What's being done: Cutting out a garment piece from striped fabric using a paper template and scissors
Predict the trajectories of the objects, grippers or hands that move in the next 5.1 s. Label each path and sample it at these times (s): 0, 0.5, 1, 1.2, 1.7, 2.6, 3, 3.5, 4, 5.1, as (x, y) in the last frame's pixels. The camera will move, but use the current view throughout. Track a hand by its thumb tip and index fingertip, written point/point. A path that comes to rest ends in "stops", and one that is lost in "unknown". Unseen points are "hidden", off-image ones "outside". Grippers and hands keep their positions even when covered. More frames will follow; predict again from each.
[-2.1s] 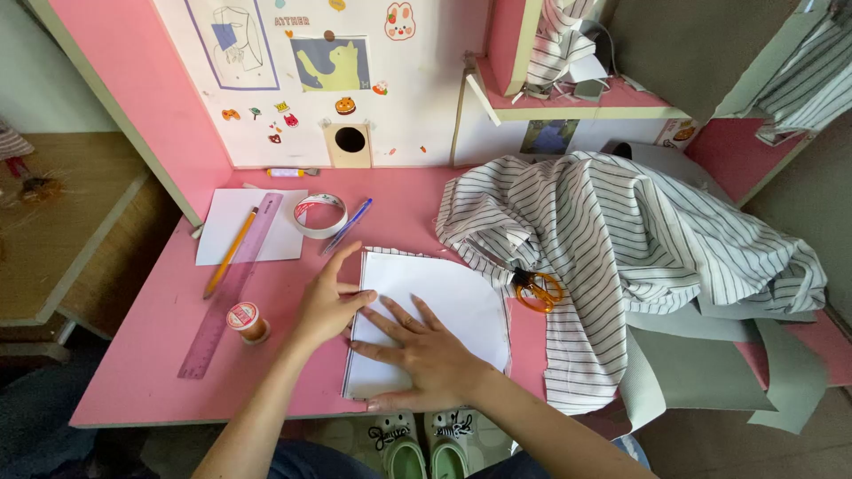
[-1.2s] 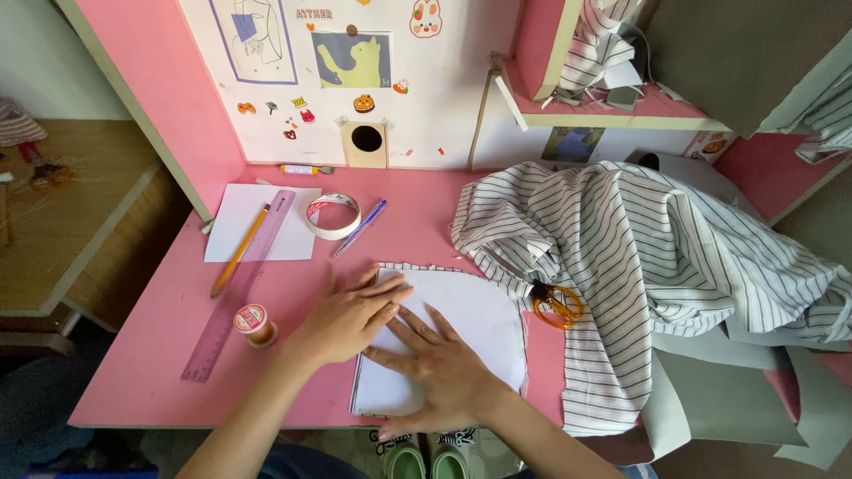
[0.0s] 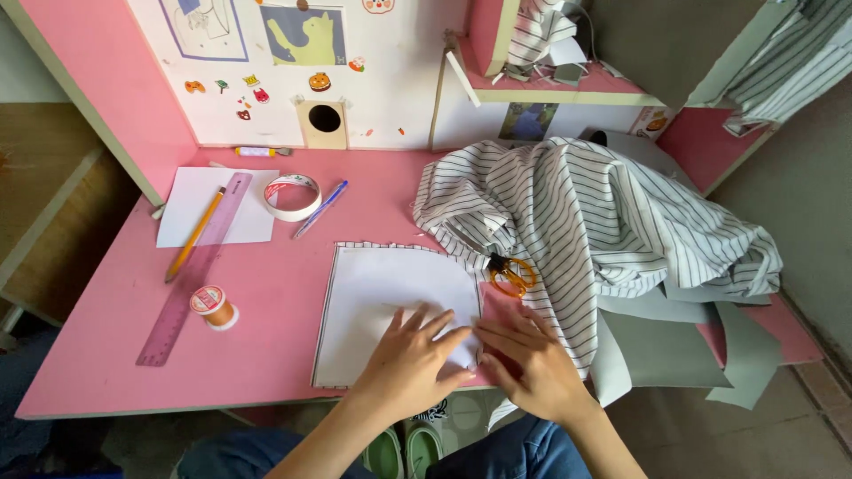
white paper template: (397, 311) (402, 310) (362, 252) (304, 239) (245, 223) (241, 185) (254, 192) (390, 253) (426, 313) (402, 289)
cut striped fabric piece: (379, 245) (379, 245) (379, 245) (418, 311) (416, 327) (416, 324) (417, 328) (353, 369) stops
left hand: (470, 373)/(464, 332) (436, 346)/(460, 316) (322, 252)/(324, 266) (222, 224)/(238, 249) (140, 211)/(150, 197) (122, 177)/(139, 161) (141, 176)/(166, 173) (377, 305)/(389, 294) (318, 273)/(345, 261) (337, 304)/(302, 275)
right hand: (483, 361)/(473, 331) (483, 375)/(479, 350) (479, 384)/(482, 353) (479, 389)/(484, 363) (488, 397)/(493, 380) (401, 353)/(413, 280) (365, 370)/(360, 301) (496, 196)/(426, 217) (481, 286)/(476, 260) (453, 267)/(464, 285)

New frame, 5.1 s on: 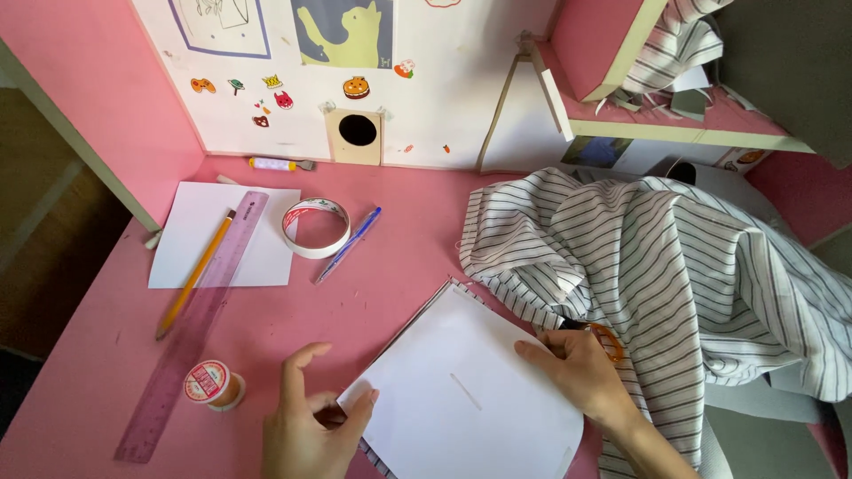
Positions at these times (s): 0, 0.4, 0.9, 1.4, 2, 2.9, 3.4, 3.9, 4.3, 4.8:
cut striped fabric piece: (374, 460) (374, 460) (374, 460) (374, 460) (374, 460) (374, 460) (374, 460) (374, 460) outside outside
left hand: (372, 396)/(329, 353) (369, 396)/(329, 358) (369, 397)/(330, 357) (366, 396)/(325, 350) (366, 398)/(325, 350) (367, 398)/(335, 347) (314, 375)/(316, 361) (347, 400)/(355, 387) (346, 400)/(329, 404) (348, 400)/(329, 401)
right hand: (517, 344)/(532, 371) (514, 346)/(522, 372) (512, 345)/(517, 370) (509, 347)/(524, 375) (510, 348)/(516, 369) (506, 349)/(509, 370) (506, 349)/(515, 377) (506, 352)/(538, 373) (358, 466)/(348, 382) (418, 379)/(429, 295)

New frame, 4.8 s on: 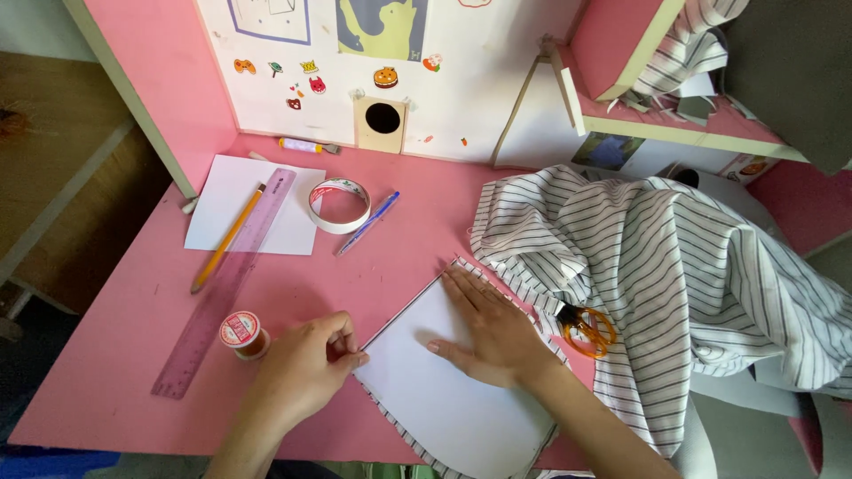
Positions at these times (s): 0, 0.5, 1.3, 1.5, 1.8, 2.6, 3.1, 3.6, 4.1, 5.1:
white paper template: (459, 370) (469, 383) (490, 395) (492, 398) (494, 408) (478, 401) (487, 421) (467, 419) (470, 408) (467, 394)
cut striped fabric piece: (409, 439) outside (436, 473) outside outside outside outside outside (411, 476) (499, 327)
left hand: (364, 358)/(348, 356) (365, 362)/(351, 361) (369, 367)/(356, 363) (368, 371)/(364, 371) (360, 362)/(364, 357) (408, 389)/(364, 348) (385, 396)/(376, 370) (374, 407)/(377, 373) (357, 410)/(347, 454) (359, 410)/(366, 404)
right hand: (429, 344)/(443, 270) (552, 279)/(531, 266) (481, 446)/(476, 354) (484, 451)/(475, 364) (477, 442)/(472, 360) (490, 393)/(473, 342) (528, 392)/(501, 331) (456, 350)/(454, 300) (456, 346)/(453, 302) (365, 464)/(376, 372)

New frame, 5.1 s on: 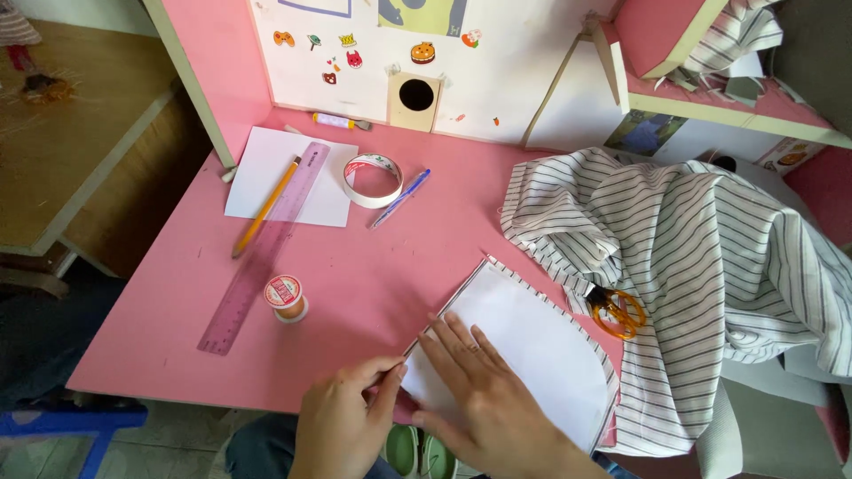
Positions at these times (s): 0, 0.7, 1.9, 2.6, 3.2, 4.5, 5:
white paper template: (510, 359) (500, 357) (505, 367) (501, 360) (494, 359) stops
cut striped fabric piece: (546, 295) (541, 295) (469, 452) (441, 415) (424, 394) (529, 299) (529, 299)
left hand: (402, 372)/(407, 368) (387, 364)/(386, 347) (411, 384)/(394, 373) (393, 388)/(389, 364) (391, 377)/(378, 366) (386, 374)/(371, 364) (368, 378)/(369, 362)
right hand: (412, 419)/(423, 335) (413, 402)/(422, 336) (427, 399)/(417, 380) (432, 382)/(427, 368) (436, 382)/(429, 370) (410, 393)/(409, 378) (403, 385)/(399, 380)

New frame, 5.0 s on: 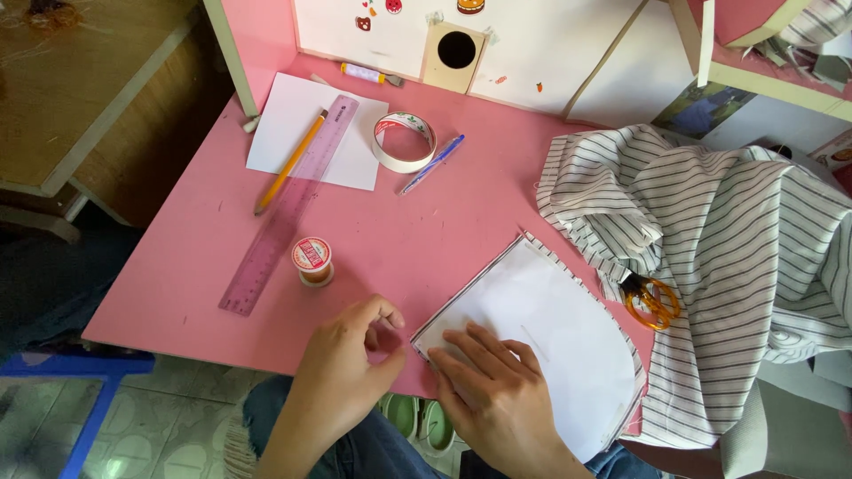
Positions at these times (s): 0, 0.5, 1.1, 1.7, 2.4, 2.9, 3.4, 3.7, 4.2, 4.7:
white paper template: (530, 345) (530, 345) (543, 355) (532, 359) (544, 361) (519, 349) (532, 333) (524, 334) (517, 326) (522, 312)
cut striped fabric piece: (575, 281) (575, 281) (614, 303) (499, 443) outside outside outside outside (639, 453) outside
left hand: (396, 349)/(398, 334) (402, 336)/(403, 333) (431, 340)/(420, 341) (431, 343)/(418, 345) (435, 352)/(429, 339) (429, 339)/(429, 330) (474, 257)/(492, 236) (521, 303)/(542, 261) (536, 458)/(566, 360) (482, 465)/(570, 405)
right hand: (435, 360)/(432, 355) (436, 367)/(431, 354) (457, 402)/(460, 318) (477, 333)/(505, 250) (456, 387)/(452, 314) (543, 337)/(542, 287) (594, 347)/(578, 310) (565, 338)/(565, 279) (563, 312)/(553, 262) (539, 303)/(550, 246)

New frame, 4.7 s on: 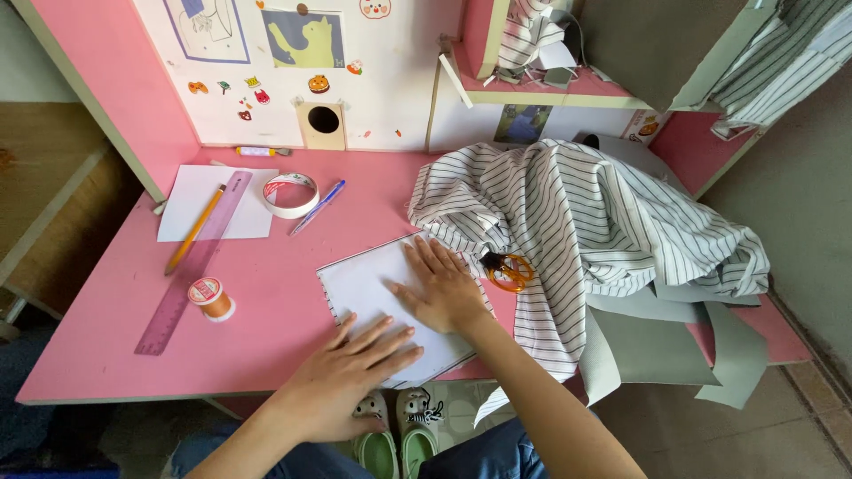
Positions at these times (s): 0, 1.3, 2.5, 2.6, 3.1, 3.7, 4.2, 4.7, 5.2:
orange-handled scissors: (494, 262) (494, 262) (487, 268) (489, 266) (509, 266) (481, 317) (424, 350) (422, 359) (418, 363)
strip of white tape: (455, 80) (455, 80) (455, 80) (455, 80) (465, 111) (412, 222) (408, 277) (407, 287) (403, 294)
left hand: (381, 432)/(420, 352) (404, 405)/(396, 387) (440, 116)/(424, 90) (453, 90)/(437, 75) (466, 97)/(463, 102) (384, 252)/(388, 226) (372, 305)/(389, 280) (375, 308)/(382, 294) (370, 311)/(380, 298)
right hand: (391, 283)/(407, 243) (466, 391)/(454, 367) (489, 281)/(497, 273) (489, 283)/(500, 263) (527, 279)/(515, 261) (489, 331)/(458, 313) (416, 384)/(420, 335) (413, 393)/(415, 343) (412, 398)/(414, 350)

